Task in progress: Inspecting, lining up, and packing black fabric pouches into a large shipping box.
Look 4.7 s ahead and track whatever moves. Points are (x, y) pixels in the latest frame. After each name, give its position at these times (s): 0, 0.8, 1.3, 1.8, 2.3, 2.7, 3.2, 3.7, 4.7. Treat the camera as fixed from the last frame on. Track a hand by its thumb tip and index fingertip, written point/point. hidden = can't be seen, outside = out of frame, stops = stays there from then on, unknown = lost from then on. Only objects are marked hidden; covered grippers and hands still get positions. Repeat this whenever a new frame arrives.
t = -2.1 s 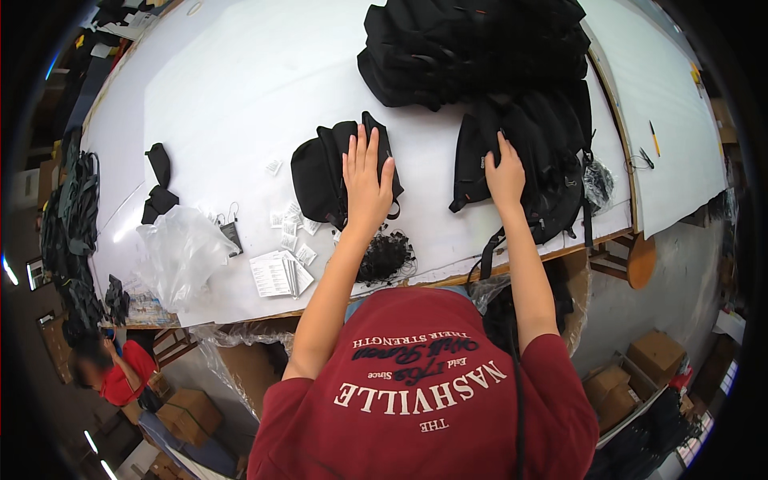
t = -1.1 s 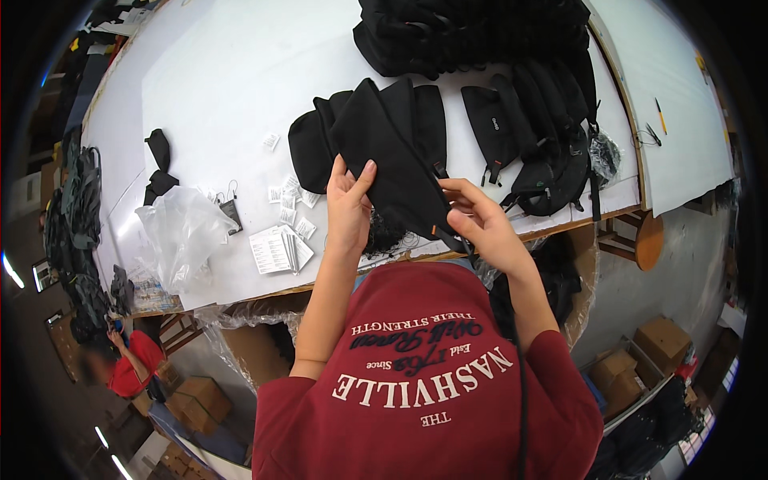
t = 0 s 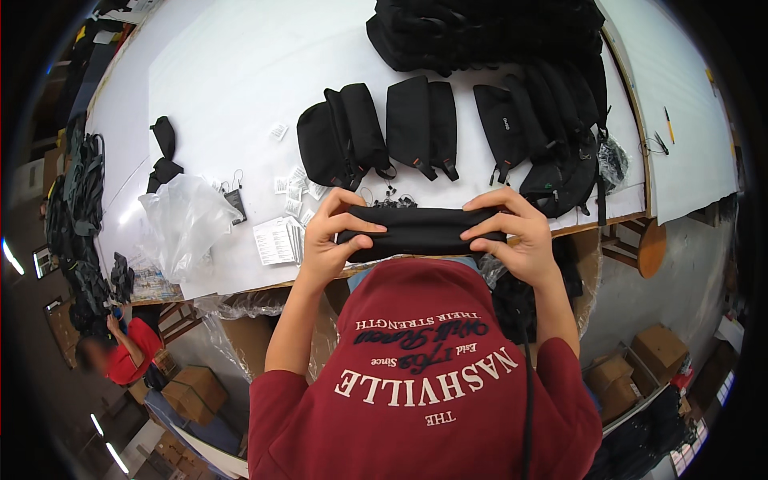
black fabric pouch: (418, 232) (417, 224) (437, 234) (422, 248) (422, 232) (437, 226) (482, 137) (398, 113) (405, 110)
black fabric pouch: (408, 121) (408, 121) (408, 121) (408, 121) (408, 121) (408, 121) (395, 104) (373, 98) (379, 115)
left hand: (378, 251)/(379, 225) (379, 220)/(376, 203) (385, 239)/(380, 228) (391, 242)/(388, 237) (397, 229)/(392, 201) (396, 231)/(413, 205) (424, 155)/(427, 134) (390, 150)/(387, 127) (427, 140)/(426, 112)
right hand: (470, 256)/(470, 235) (451, 221)/(447, 205) (468, 239)/(464, 220) (451, 269)/(442, 240) (449, 233)/(458, 230) (461, 220)/(469, 219) (505, 162)/(504, 162) (413, 133)/(417, 135) (443, 131)/(455, 106)

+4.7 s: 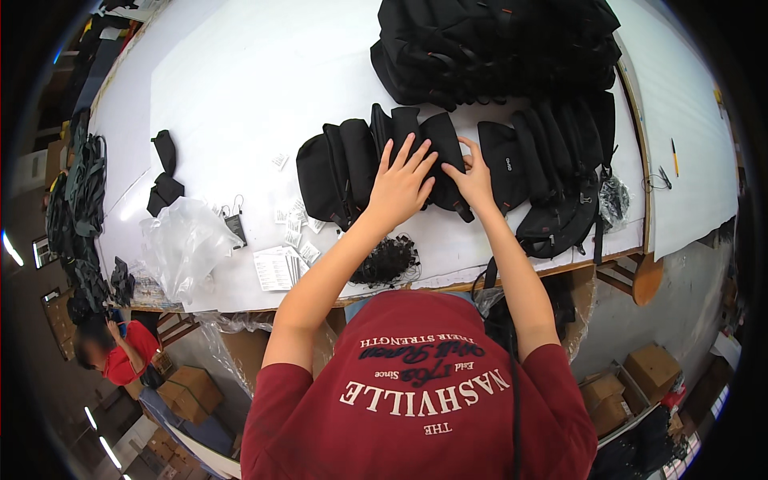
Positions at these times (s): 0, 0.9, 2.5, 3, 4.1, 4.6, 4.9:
black fabric pouch: (445, 158) (448, 240) (421, 332) (417, 317) (424, 322) (414, 339) (415, 343)
left hand: (428, 178)/(429, 150) (414, 230)/(416, 207) (397, 329)/(382, 318) (377, 307)/(384, 285) (406, 324)/(407, 315) (375, 331)/(380, 307) (378, 345)/(374, 335)
right hand: (445, 165)/(459, 139) (486, 243)/(482, 213) (453, 332)/(467, 326) (456, 288)/(447, 292) (445, 330)/(438, 316) (456, 354)/(445, 313) (459, 341)/(468, 335)

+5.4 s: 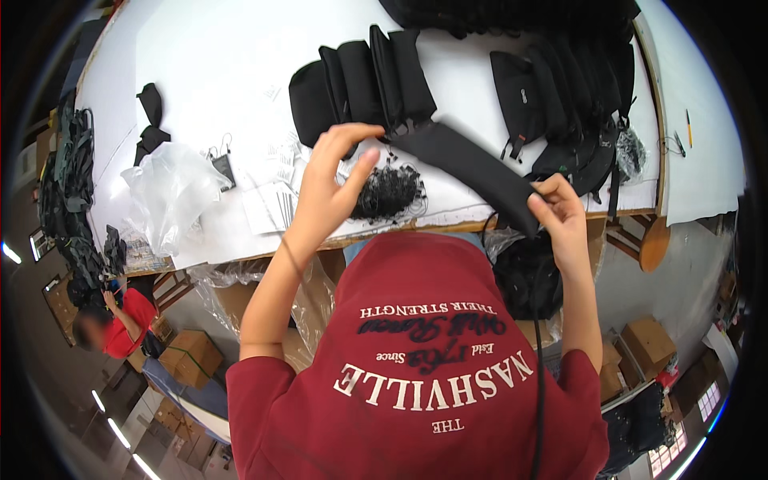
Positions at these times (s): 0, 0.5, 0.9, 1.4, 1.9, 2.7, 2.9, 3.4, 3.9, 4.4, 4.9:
black fabric pouch: (413, 77) (413, 77) (413, 77) (413, 86) (398, 76) (378, 42) (377, 40) (381, 77) stops
black fabric pouch: (470, 170) (443, 75) (451, 53) (432, 67) (414, 64) (398, 56) (401, 56) (407, 77) stops
black fabric pouch: (516, 97) (516, 97) (516, 97) (516, 97) (516, 97) (516, 97) (516, 97) (516, 97) (519, 74) (452, 103) (445, 146)
black fabric pouch: (386, 76) (386, 76) (386, 76) (390, 87) (378, 83) (353, 48) (353, 48) (356, 81) stops
bunch of black fabric pouches: (334, 90) (334, 90) (334, 90) (339, 96) (338, 88) (307, 102) stops
left hand: (377, 155)/(378, 139) (450, 78)/(418, 54) (448, 86)/(441, 65) (323, 98)/(292, 91) (344, 101)/(308, 78) (394, 80)/(385, 50) (406, 83)/(390, 53) (401, 81)/(399, 50) (402, 81)/(392, 49) (393, 76)/(367, 33) (385, 129)/(400, 86)
right hand: (530, 197)/(534, 199) (476, 112)/(458, 109) (444, 91)/(451, 71) (436, 84)/(439, 73) (398, 107)/(420, 69) (388, 100)/(413, 66) (397, 97)/(412, 67) (404, 104)/(409, 74) (516, 106)/(523, 84) (486, 114)/(480, 88) (457, 148)/(430, 121)

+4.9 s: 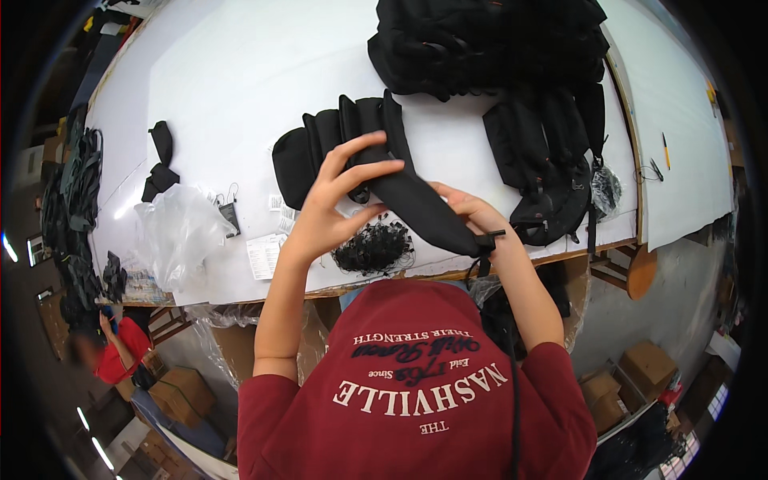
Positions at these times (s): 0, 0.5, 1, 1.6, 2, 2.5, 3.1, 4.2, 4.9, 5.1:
black fabric pouch: (426, 208) (402, 237) (402, 240) (398, 258) (406, 264) (437, 262) (412, 269) (397, 325) (388, 327) (395, 326)
left hand: (376, 194)/(388, 159) (368, 216)/(372, 200) (363, 233)/(357, 205) (339, 240)/(343, 231) (382, 264)/(376, 238) (309, 252)/(312, 243) (392, 299)/(392, 251) (364, 321)/(354, 315) (369, 330)/(383, 290) (370, 335)/(385, 301)
right hand: (439, 207)/(416, 182) (439, 238)/(440, 190) (455, 224)/(451, 206) (451, 248)/(449, 235) (440, 260)/(436, 239) (490, 271)/(487, 259) (451, 278)/(437, 270) (454, 303)/(453, 295) (435, 313)/(430, 294) (435, 320)/(430, 304)

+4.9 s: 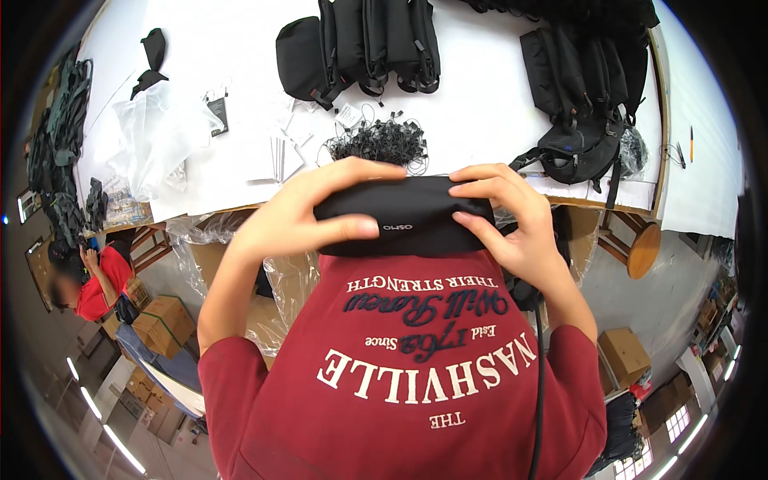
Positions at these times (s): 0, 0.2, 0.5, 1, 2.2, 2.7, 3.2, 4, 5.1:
black fabric pouch: (410, 216) (416, 222) (433, 186) (466, 37) (445, 36) stops
black fabric pouch: (540, 66) (540, 66) (540, 66) (540, 66) (540, 66) (552, 57) (459, 145) (434, 194) (398, 231)
left hand: (376, 228)/(397, 180) (372, 240)/(397, 197) (370, 182)/(390, 151) (302, 64)/(275, 56) (321, 40)/(281, 30) (381, 36)/(365, 2) (406, 125)/(418, 75) (378, 222)/(369, 200) (368, 230)/(344, 227)
right hand: (461, 218)/(459, 191) (457, 229)/(455, 206) (494, 184)/(499, 175) (466, 74)/(482, 65) (455, 62)/(478, 43) (556, 83)/(565, 67) (505, 141)/(503, 108) (495, 230)/(487, 205) (449, 224)/(461, 216)

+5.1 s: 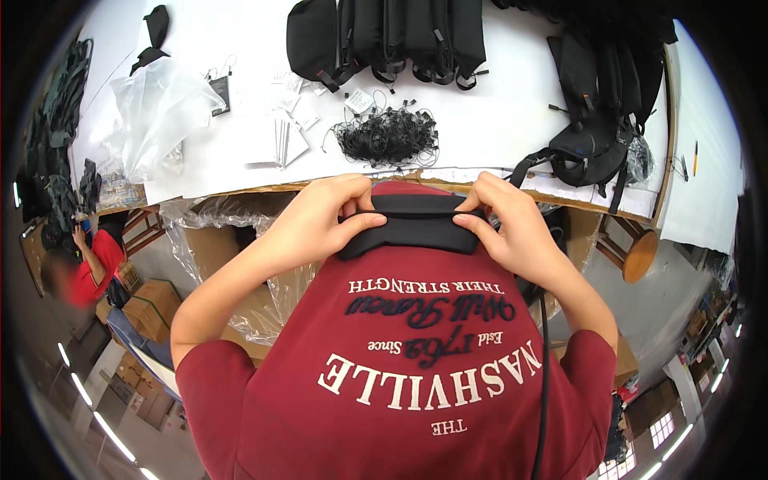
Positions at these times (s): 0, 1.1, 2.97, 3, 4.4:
black fabric pouch: (412, 224) (429, 250) (415, 252) (415, 251) (504, 21)
left hand: (379, 222)/(354, 217) (353, 250)/(351, 241) (367, 248)/(366, 228) (373, 249)/(373, 223) (508, 32)/(485, 23)
right hand: (463, 220)/(475, 212) (490, 285)/(493, 263) (480, 253)/(481, 247) (477, 251)/(477, 245) (489, 64)/(502, 47)

